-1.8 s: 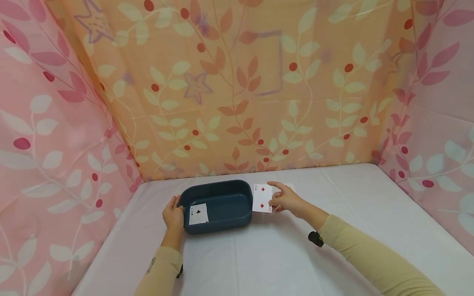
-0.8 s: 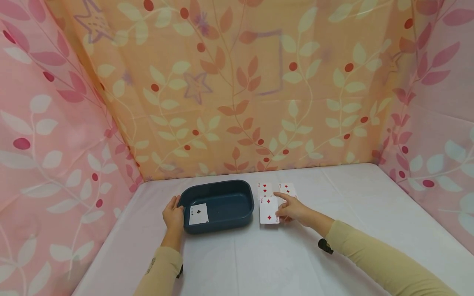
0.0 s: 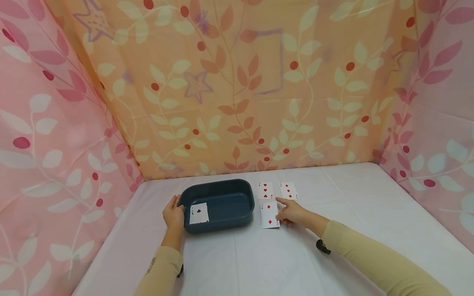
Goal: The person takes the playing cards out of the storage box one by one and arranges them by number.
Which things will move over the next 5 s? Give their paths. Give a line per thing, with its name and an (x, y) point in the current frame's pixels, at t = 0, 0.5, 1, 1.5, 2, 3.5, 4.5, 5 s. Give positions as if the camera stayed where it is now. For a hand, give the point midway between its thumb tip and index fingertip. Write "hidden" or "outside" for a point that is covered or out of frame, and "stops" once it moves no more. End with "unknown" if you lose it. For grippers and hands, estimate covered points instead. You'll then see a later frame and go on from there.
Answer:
right hand: (275, 210) (276, 212) (275, 212) (275, 211) (272, 204) (215, 201) (204, 216) (204, 215)

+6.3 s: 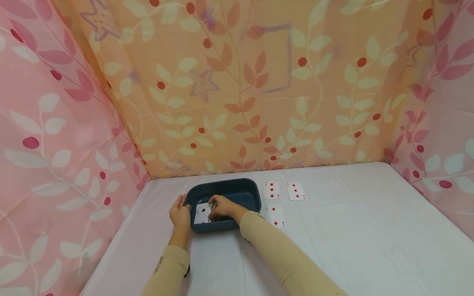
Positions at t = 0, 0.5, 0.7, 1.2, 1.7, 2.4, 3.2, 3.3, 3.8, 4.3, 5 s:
two of clubs playing card: (204, 214) (202, 213) (200, 213) (204, 209) (211, 204) (228, 201) (244, 202) (246, 202) (254, 201) (261, 202) (274, 204)
right hand: (206, 212) (204, 211) (204, 211) (207, 210) (214, 199) (231, 196) (249, 196) (250, 196) (259, 196) (266, 197) (279, 199)

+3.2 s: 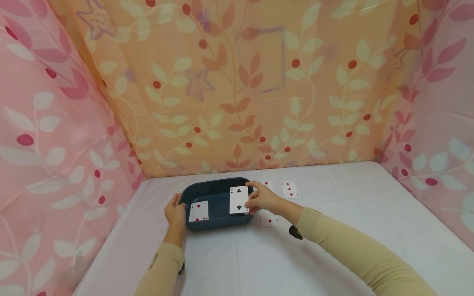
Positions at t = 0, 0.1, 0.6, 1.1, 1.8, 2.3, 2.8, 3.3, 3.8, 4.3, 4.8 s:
two of clubs playing card: (239, 200) (241, 200) (249, 199) (255, 200) (268, 201) (275, 203) (283, 204) (288, 207) (294, 210) stops
right hand: (243, 194) (245, 194) (253, 194) (260, 195) (273, 197) (280, 198) (287, 199) (293, 202) (299, 206) (302, 208) (303, 209)

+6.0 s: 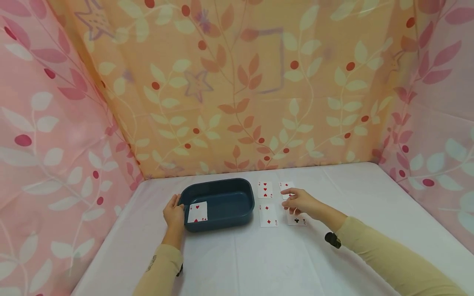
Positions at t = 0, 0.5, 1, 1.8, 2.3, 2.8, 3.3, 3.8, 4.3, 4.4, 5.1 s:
two of hearts playing card: (198, 213) (198, 213) (198, 213) (198, 213) (196, 213) (195, 211) (209, 200) (223, 199) (230, 201) (232, 201) (245, 200)
right hand: (281, 200) (263, 198) (241, 197) (202, 208) (201, 214) (199, 208) (213, 191) (227, 191) (234, 192) (236, 192) (250, 191)

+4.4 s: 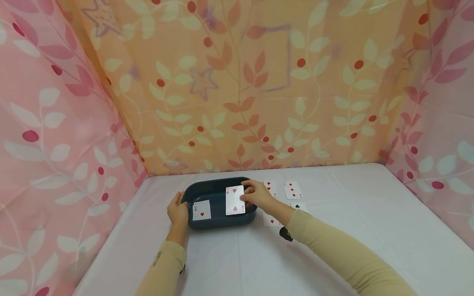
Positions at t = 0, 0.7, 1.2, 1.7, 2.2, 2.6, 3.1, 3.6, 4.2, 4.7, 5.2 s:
two of hearts playing card: (235, 200) (248, 199) (259, 200) (272, 200) (288, 200) (302, 202) (315, 207) (325, 211) (329, 213) stops
right hand: (239, 191) (254, 190) (264, 190) (278, 191) (295, 192) (309, 194) (321, 199) (332, 202) (336, 204) (339, 205) (322, 197)

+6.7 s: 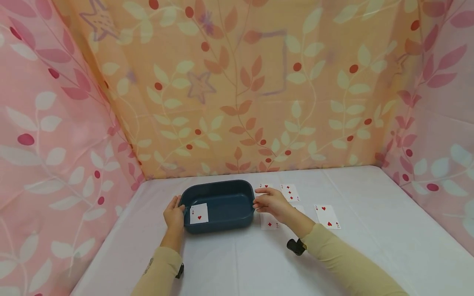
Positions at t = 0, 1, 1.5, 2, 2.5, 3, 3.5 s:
ace of hearts playing card: (199, 215) (199, 215) (199, 215) (200, 215) (201, 215) (201, 214) (212, 207)
right hand: (255, 196) (210, 209) (202, 215) unknown

